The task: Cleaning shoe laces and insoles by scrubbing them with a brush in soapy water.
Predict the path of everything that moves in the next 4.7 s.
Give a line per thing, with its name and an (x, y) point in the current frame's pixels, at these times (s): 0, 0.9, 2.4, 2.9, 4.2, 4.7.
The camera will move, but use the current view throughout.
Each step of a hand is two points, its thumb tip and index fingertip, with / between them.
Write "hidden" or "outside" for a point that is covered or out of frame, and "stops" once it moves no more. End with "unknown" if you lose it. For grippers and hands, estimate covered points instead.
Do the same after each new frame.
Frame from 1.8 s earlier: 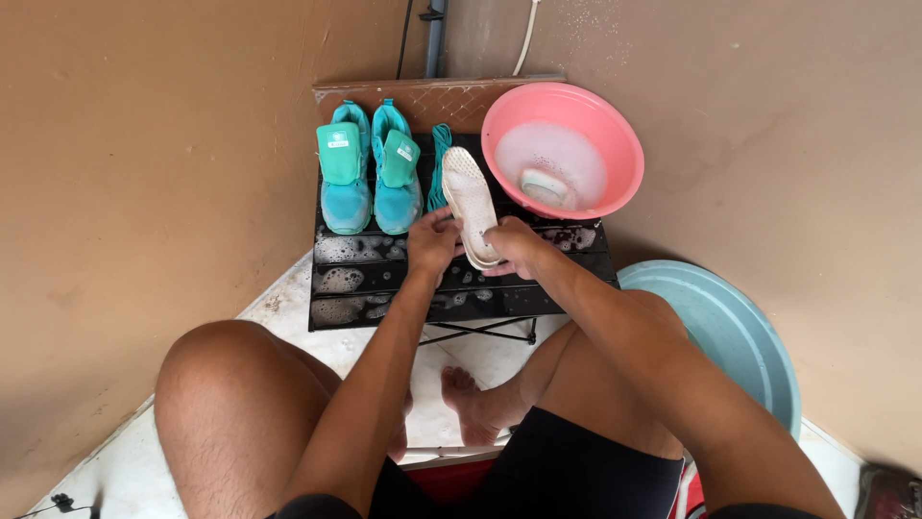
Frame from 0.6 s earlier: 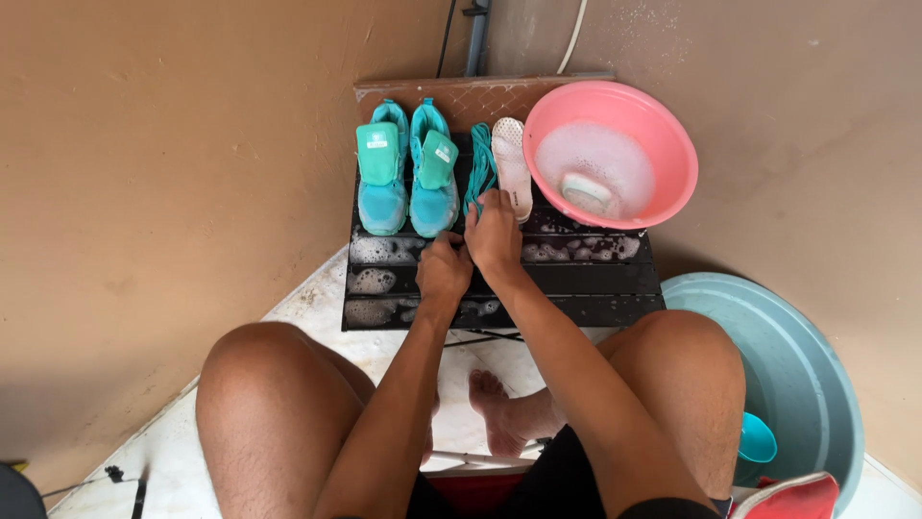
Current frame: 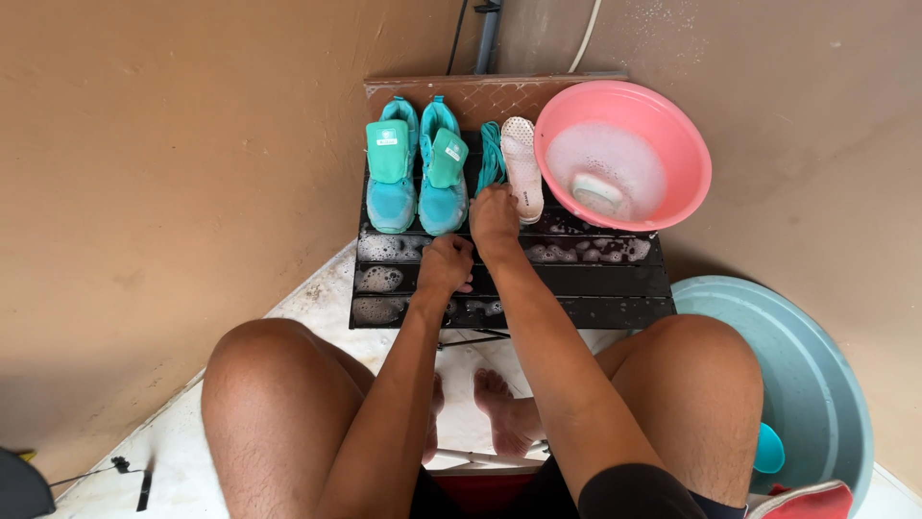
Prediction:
bundle of turquoise shoelaces: (490, 164) (481, 231) (469, 249) (480, 259) (481, 267) (480, 267)
left hand: (469, 245)/(474, 249) (466, 238)/(463, 254) (485, 237)/(478, 246) (441, 251)/(441, 250) (451, 258)/(445, 247) (434, 264)/(438, 260)
right hand: (473, 199)/(494, 196) (473, 248)/(484, 254) (480, 251)/(468, 238) (514, 243)/(520, 267) (529, 266)/(530, 255) (535, 265)/(532, 263)

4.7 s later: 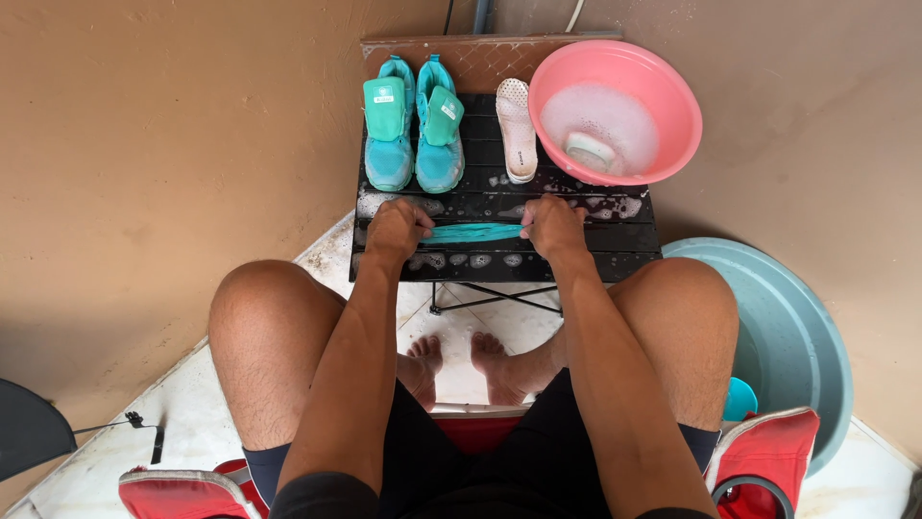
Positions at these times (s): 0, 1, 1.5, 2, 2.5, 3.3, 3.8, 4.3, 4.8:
bundle of turquoise shoelaces: (473, 232) (492, 234) (520, 232) (491, 236) (492, 234) (479, 236) stops
pale green scrub brush: (591, 151) (584, 145) (464, 219) (546, 207) (545, 210) (504, 225) (503, 223) (500, 225) (520, 223)
left hand: (428, 231)/(431, 226) (446, 237)/(446, 228) (446, 236)/(442, 235) (446, 235)/(441, 237) (450, 237)/(441, 238) (441, 244)/(433, 243) (434, 238)/(430, 241) (431, 240)/(431, 245) (429, 232)/(425, 237)
right hand: (527, 230)/(524, 229) (578, 133)/(593, 132) (453, 209)/(465, 218) (537, 194)/(551, 204) (537, 200)/(550, 210) (500, 207)/(507, 221) (495, 209)/(507, 218) (484, 213)/(499, 220) (507, 218)/(534, 214)

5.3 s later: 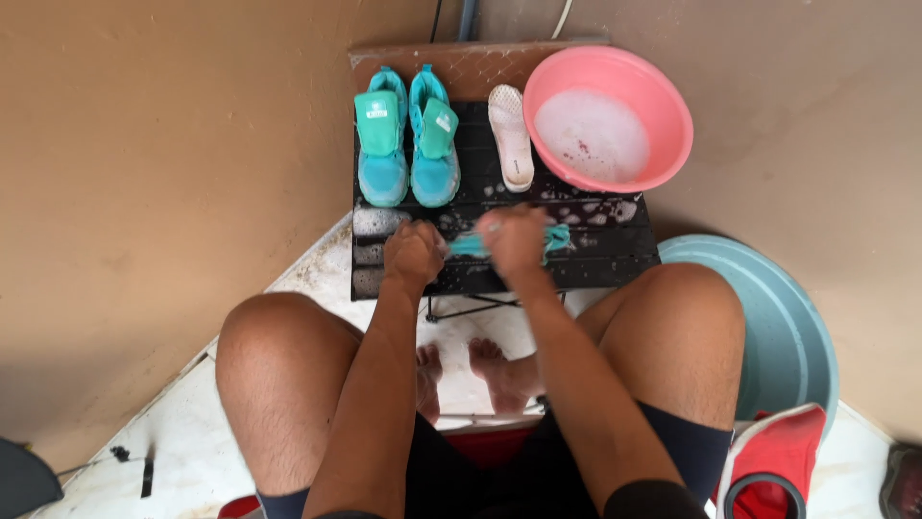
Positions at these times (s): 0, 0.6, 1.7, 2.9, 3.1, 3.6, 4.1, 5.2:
bundle of turquoise shoelaces: (468, 245) (490, 248) (491, 247) (499, 250) (500, 254) (465, 252) (530, 239) (536, 254)
pale green scrub brush: (494, 234) (547, 225) hidden (595, 160) (593, 128) (488, 248) (468, 235) (471, 241)
right hand: (482, 223)/(490, 230) (545, 207)/(552, 222) (568, 203)/(570, 218) (585, 133)/(601, 146) (582, 112)/(595, 122) (477, 242)/(492, 243) (452, 229)/(468, 235) (461, 241)/(474, 235)

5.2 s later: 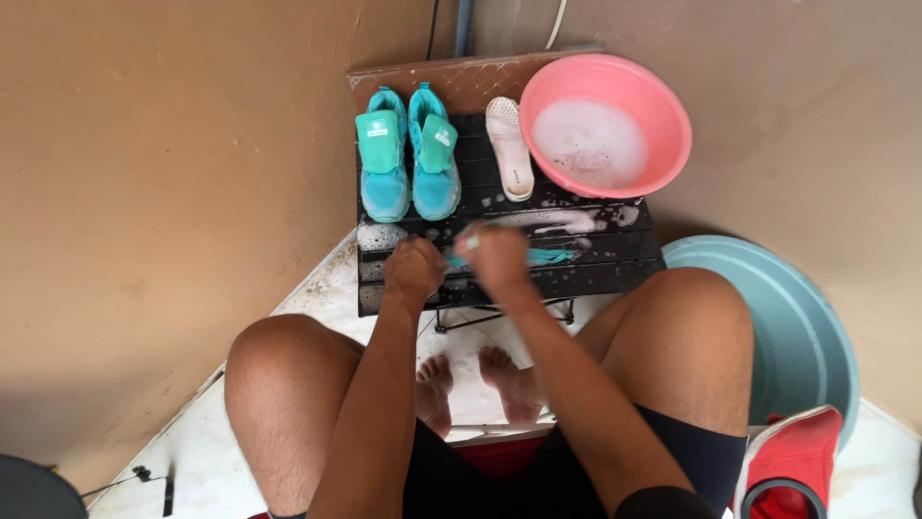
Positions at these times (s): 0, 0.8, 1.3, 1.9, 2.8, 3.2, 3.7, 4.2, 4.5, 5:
bundle of turquoise shoelaces: (539, 257) (494, 249) (496, 250) (496, 251) (516, 258) (470, 265) (484, 259) stops
pale green scrub brush: (473, 247) (558, 214) (575, 217) (583, 212) (447, 263) (499, 236) hidden hidden hidden (633, 252)
left hand: (439, 249)/(427, 259) (444, 246)/(430, 249) (441, 252)/(427, 255) (441, 247)/(427, 249) (429, 262)/(418, 262) (432, 262)/(423, 267) (429, 260)/(418, 263) (433, 260)/(413, 253) (435, 262)/(420, 261) (437, 273)/(418, 258)
right hand: (463, 247)/(475, 241) (555, 202)/(566, 211) (568, 210)/(583, 216) (580, 200)/(588, 210) (436, 255)/(446, 257) (482, 223)/(489, 229) (572, 201)/(574, 220) (553, 230)/(557, 242) (547, 216)/(562, 217) (582, 213)/(600, 211)

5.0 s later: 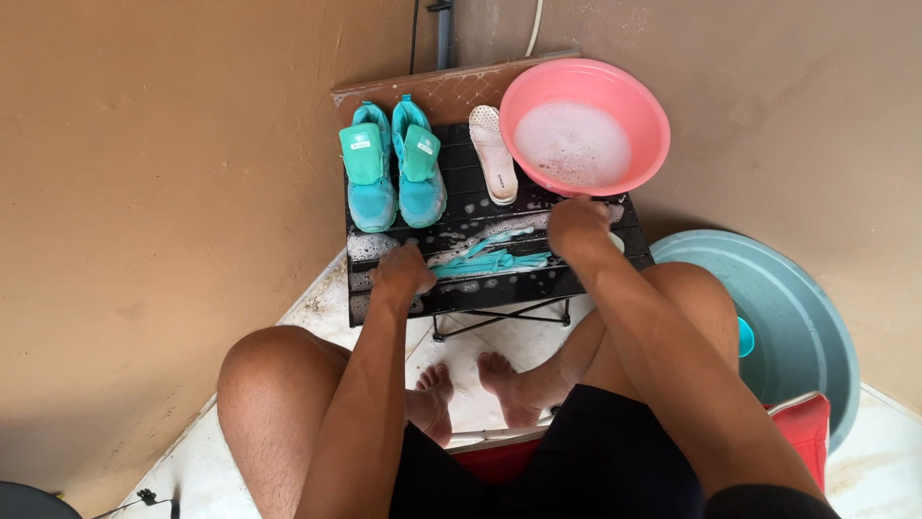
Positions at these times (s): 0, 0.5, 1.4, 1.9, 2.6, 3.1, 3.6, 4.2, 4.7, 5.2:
bundle of turquoise shoelaces: (478, 262) (479, 259) (477, 263) (471, 261) (461, 185) (432, 259) (452, 270) (471, 261) stops
pale green scrub brush: (614, 242) (592, 244) (592, 244) (592, 244) (592, 244) (592, 244) (592, 244) (568, 259) (542, 176) (552, 149)
left hand: (428, 275)/(410, 262) (473, 270)/(465, 249) (449, 273)/(452, 259) (502, 250)/(504, 244) (465, 144)/(482, 150) (383, 232)/(392, 232) (431, 268)/(425, 249) (458, 268)/(445, 248) (481, 239)/(466, 232) (477, 270)/(463, 246)
right hand: (564, 208)/(583, 206) (518, 253)/(508, 240) (513, 264)/(517, 256) (497, 254)/(490, 239) (454, 216)/(455, 196) (470, 255)/(468, 258) (485, 259)/(489, 260) (553, 256)/(561, 236) (529, 178)/(534, 157) (541, 146)/(554, 145)

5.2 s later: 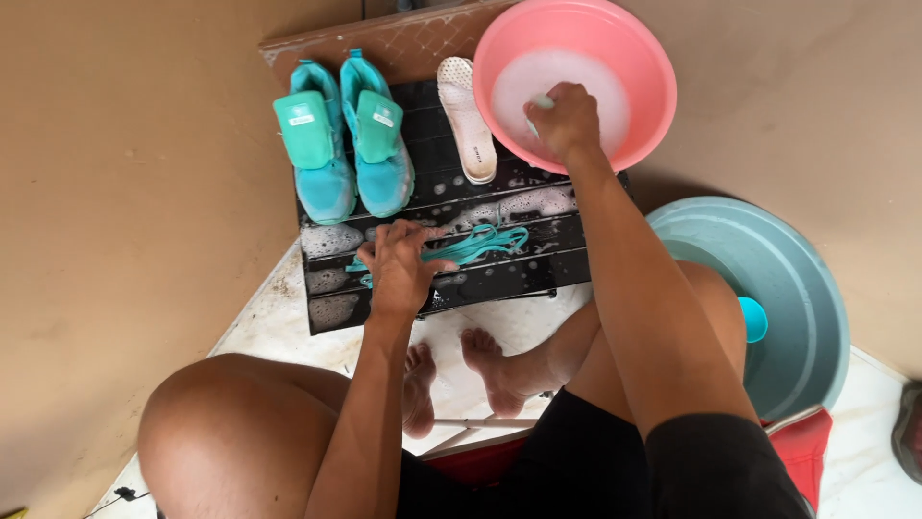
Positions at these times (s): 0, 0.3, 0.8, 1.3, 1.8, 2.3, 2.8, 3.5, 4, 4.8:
bundle of turquoise shoelaces: (452, 251) (442, 254) (449, 245) (449, 248) (445, 248) (438, 258) (490, 235) (448, 256) (447, 251) (445, 249)
pale green scrub brush: (540, 114) (438, 212) (522, 214) (512, 212) (496, 208) (449, 226) (412, 249) (512, 218) (505, 220) (491, 236)
left hand: (455, 261)/(438, 234) (435, 265)/(424, 251) (424, 252)/(415, 255) (419, 261)/(409, 264) (419, 258)/(407, 261) (419, 260)/(407, 266) (414, 254)/(400, 260) (425, 258)/(415, 262) stops
right hand: (527, 106)/(542, 103) (419, 210)/(439, 209) (516, 207)/(536, 205) (500, 202)/(524, 203) (480, 194)/(503, 198) (428, 217)/(449, 221) (395, 245)/(416, 240) (505, 206)/(519, 210) (498, 213)/(517, 215) (478, 229)/(496, 223)

